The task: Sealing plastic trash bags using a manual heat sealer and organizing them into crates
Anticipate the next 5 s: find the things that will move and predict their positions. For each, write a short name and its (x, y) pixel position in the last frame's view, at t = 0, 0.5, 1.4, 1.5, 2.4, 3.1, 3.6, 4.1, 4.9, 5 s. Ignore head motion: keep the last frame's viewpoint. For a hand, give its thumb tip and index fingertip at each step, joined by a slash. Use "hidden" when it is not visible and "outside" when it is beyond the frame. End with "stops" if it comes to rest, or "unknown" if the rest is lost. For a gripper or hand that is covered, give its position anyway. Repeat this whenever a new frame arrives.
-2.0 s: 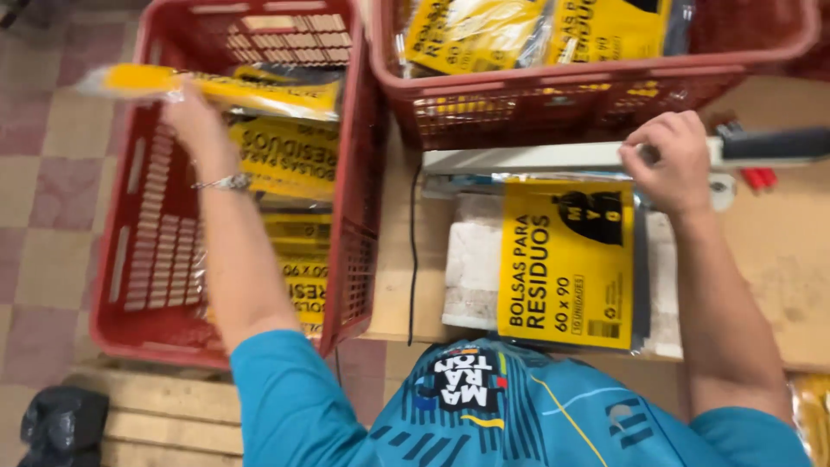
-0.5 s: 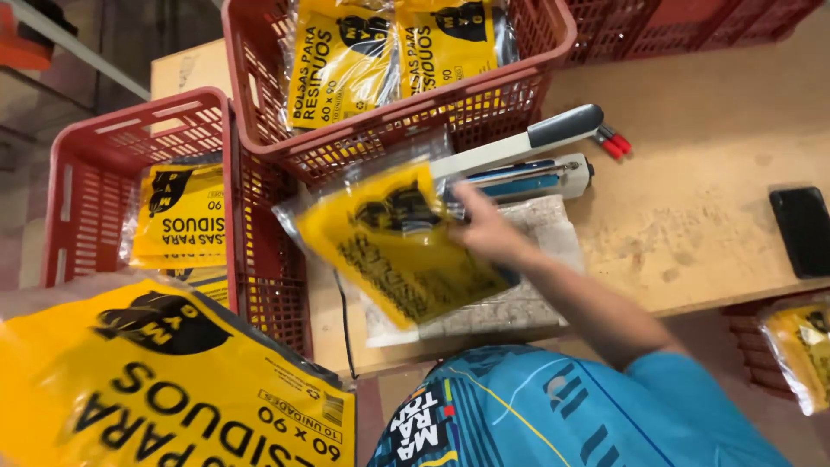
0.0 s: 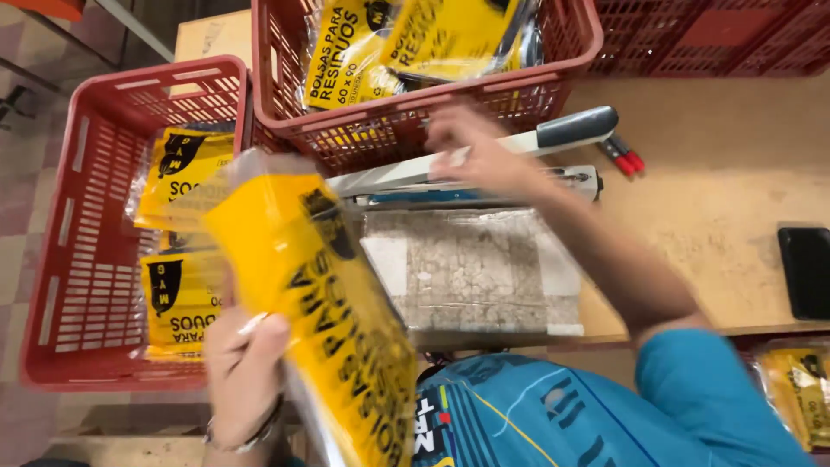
white heat sealer with black-handled lever: (460, 173) (460, 173) (460, 173) (460, 173) (460, 173) (468, 150) (467, 163) (462, 173) (465, 170) (465, 167)
yellow pack of trash bags: (324, 318) (455, 262) (466, 283) (468, 282) (473, 267) stops
left hand: (280, 317)/(257, 361) (396, 248)/(389, 258) (400, 236)/(388, 232) (403, 236)/(393, 236) (479, 234)/(469, 205) (480, 233)/(464, 199) (473, 223)/(456, 196) (455, 239)/(442, 216) (417, 265)/(400, 271) (414, 270)/(402, 280)
right hand: (429, 167)/(425, 144) (495, 252)/(512, 240) (516, 205)/(521, 203) (522, 202)/(526, 202) (534, 190)/(538, 187) (487, 123)/(509, 105) (490, 136)/(518, 145) (482, 161)/(512, 155) (478, 168)/(508, 156) (477, 166)/(508, 155)

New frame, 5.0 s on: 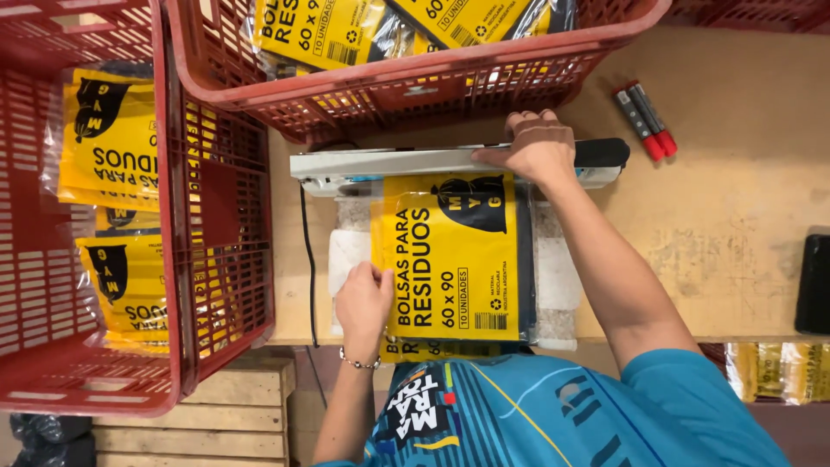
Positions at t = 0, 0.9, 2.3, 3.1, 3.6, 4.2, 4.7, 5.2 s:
yellow pack of trash bags: (454, 256) (453, 248) (295, 49) (307, 21) stops
yellow pack of trash bags: (454, 349) (454, 349) (445, 277) (447, 273) (453, 262) (467, 251) (468, 248) (457, 258)
left hand: (392, 273)/(379, 283) (449, 254)/(406, 244) outside (388, 227)/(370, 224) (384, 214)/(372, 212) (391, 208)/(389, 198) (387, 209)/(384, 195) (357, 259)/(346, 241)
right hand: (472, 158)/(510, 139) (476, 160)/(513, 146) (493, 278)/(526, 248) (500, 214)/(532, 203) (531, 188)/(536, 186) (531, 172)/(544, 171) (466, 164)/(483, 175) (463, 134)/(481, 138)

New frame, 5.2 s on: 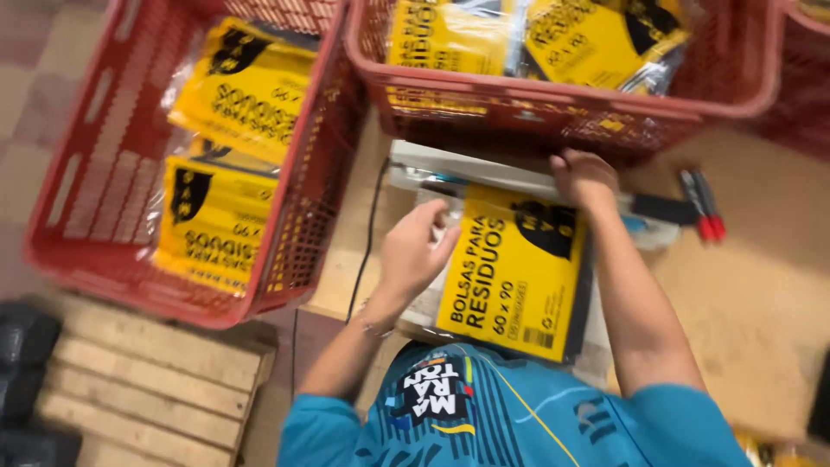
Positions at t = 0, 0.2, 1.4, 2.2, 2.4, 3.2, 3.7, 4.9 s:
white heat sealer with black-handled lever: (534, 185) (538, 185) (540, 170) (551, 163) stops
yellow pack of trash bags: (515, 272) (515, 272) (515, 272) (508, 252) (496, 246) (621, 17) (613, 64) (613, 64)
yellow pack of trash bags: (246, 93) (246, 93) (269, 81) hidden hidden (298, 287) (486, 276) (507, 270)
left hand: (456, 227)/(450, 210) (282, 140)/(281, 152) (188, 97)/(197, 102) unknown
right hand: (553, 158)/(564, 168) (556, 159)/(569, 172) (565, 145)/(580, 158) (532, 252)/(593, 245) (526, 249)/(548, 251) (731, 40)/(741, 21) (540, 273)/(551, 259) (589, 213)/(594, 214)

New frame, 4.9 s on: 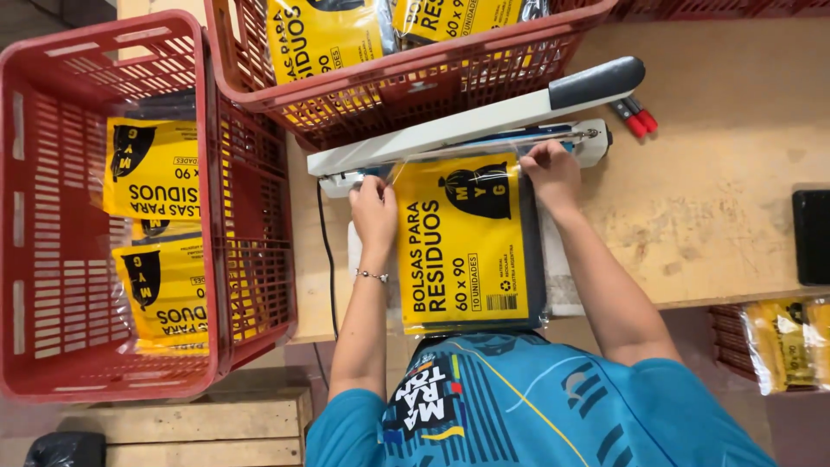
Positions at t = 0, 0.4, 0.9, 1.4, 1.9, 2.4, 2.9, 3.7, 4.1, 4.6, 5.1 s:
white heat sealer with black-handled lever: (464, 131) (464, 131) (464, 131) (464, 131) (460, 130) (457, 149) (457, 152) (460, 154) (460, 153) (471, 133) (471, 133)
yellow pack of trash bags: (467, 241) (468, 246) (468, 243) (468, 238) (469, 236) (471, 243) (472, 251) (471, 250) (468, 242) (451, 233) (329, 49)
yellow pack of trash bags: hidden hidden (469, 323) (469, 323) (469, 323) (469, 323) (469, 323) (469, 323) (469, 323) (469, 323) (466, 256)
left hand: (389, 190)/(385, 190) (396, 193)/(391, 193) (390, 189)/(386, 189) (387, 185)/(384, 189) (384, 178)/(385, 195) (398, 191)/(393, 201) (399, 211)/(403, 223) (436, 219)/(415, 216) (438, 223)/(419, 223) (417, 251)/(411, 255) outside
right hand: (520, 159)/(526, 157) (517, 170)/(525, 167) (522, 157)/(529, 154) (520, 147)/(531, 143) (465, 87)/(476, 93) (462, 125)/(484, 125) (461, 138)/(485, 126) (461, 140)/(484, 128) (460, 139)/(483, 131) (507, 180)/(499, 174) (520, 237)/(522, 231)

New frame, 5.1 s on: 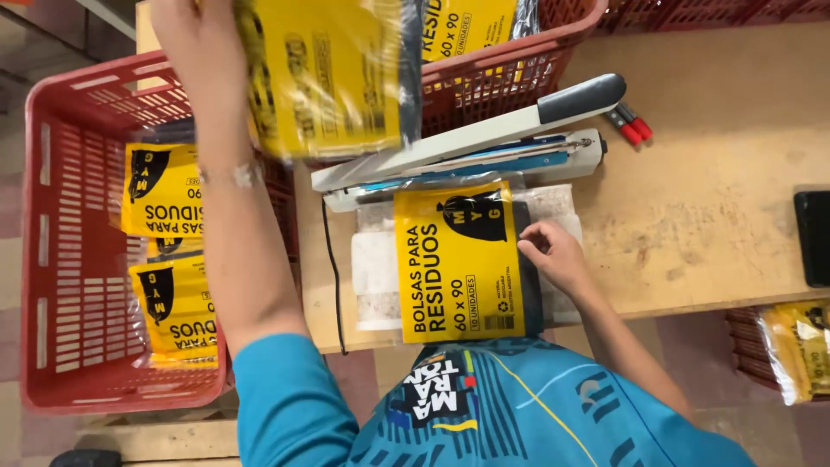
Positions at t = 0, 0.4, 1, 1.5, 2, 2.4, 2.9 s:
white heat sealer with black-handled lever: (464, 147) (464, 147) (464, 147) (454, 143) (455, 160) (457, 163) (467, 160)
yellow pack of trash bags: (467, 262) (467, 261) (472, 248) stops
left hand: (228, 10)/outside (362, 170)/(355, 177) (401, 207)/(392, 207) (398, 204)/(388, 204) (395, 204)/(384, 207) (163, 231)/(164, 246) (185, 267)/(187, 253)
right hand: (519, 242)/(521, 236) (521, 225)/(540, 207) (520, 173)/(529, 173) (478, 132)/(487, 140) (480, 130)/(486, 138) (485, 133)/(485, 138) (487, 131)/(493, 134)

